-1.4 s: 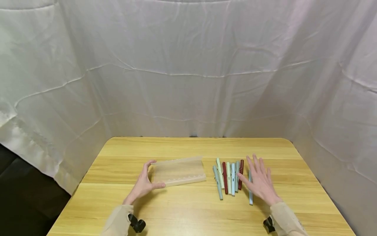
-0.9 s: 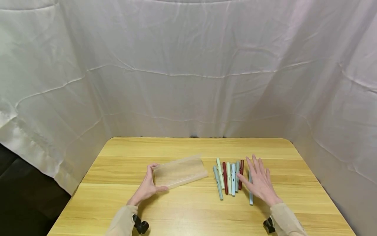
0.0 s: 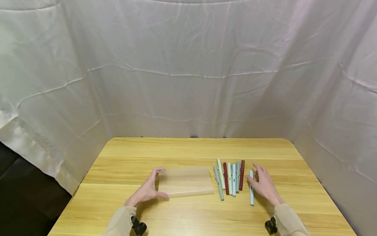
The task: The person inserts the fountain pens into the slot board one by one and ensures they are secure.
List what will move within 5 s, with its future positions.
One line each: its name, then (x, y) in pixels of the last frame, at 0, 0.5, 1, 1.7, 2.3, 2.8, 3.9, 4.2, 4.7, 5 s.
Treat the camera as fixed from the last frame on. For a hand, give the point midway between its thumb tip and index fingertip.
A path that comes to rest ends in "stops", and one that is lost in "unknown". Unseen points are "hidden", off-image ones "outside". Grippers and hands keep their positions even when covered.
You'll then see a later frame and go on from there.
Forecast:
light blue fountain pen: (252, 187) (252, 187) (252, 187) (251, 188) (252, 186) (250, 182) (243, 178) (239, 176) (232, 174) (227, 172)
right hand: (251, 170) (253, 172) (252, 175) (250, 175) (248, 177) (247, 172) (244, 166) (241, 164) (233, 163) (229, 161)

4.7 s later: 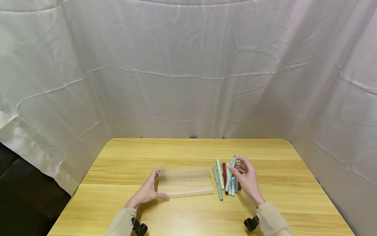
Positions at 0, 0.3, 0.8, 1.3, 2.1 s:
light blue fountain pen: (230, 174) (226, 172) (219, 170) (214, 171) (210, 173)
right hand: (232, 163) (228, 161) (221, 161) (216, 161) (211, 164)

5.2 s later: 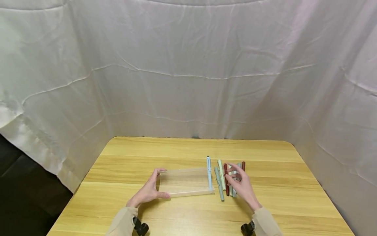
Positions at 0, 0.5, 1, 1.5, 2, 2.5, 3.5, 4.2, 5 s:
dark red fountain pen: (243, 168) (243, 168) (243, 168) (243, 168) (242, 176) (242, 177) (242, 182) stops
right hand: (227, 170) (239, 172) (246, 174) stops

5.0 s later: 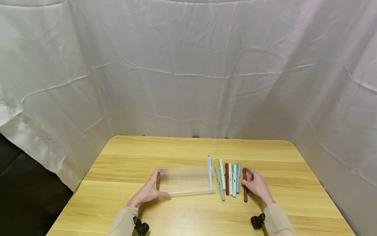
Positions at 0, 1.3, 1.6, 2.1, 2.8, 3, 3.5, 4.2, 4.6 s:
dark red fountain pen: (245, 185) (245, 186) (245, 185) (245, 182) (241, 175) (239, 174) (234, 172) (227, 171) (221, 169)
right hand: (246, 174) (245, 174) (246, 173) (247, 168) (243, 163) (242, 163) (237, 161) (229, 160) (224, 159)

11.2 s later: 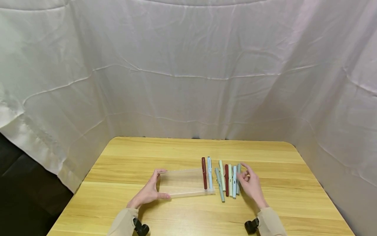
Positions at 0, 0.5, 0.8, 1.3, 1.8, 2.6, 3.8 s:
grey-green fountain pen: (238, 179) (238, 179) (239, 179) (239, 180) (241, 185) stops

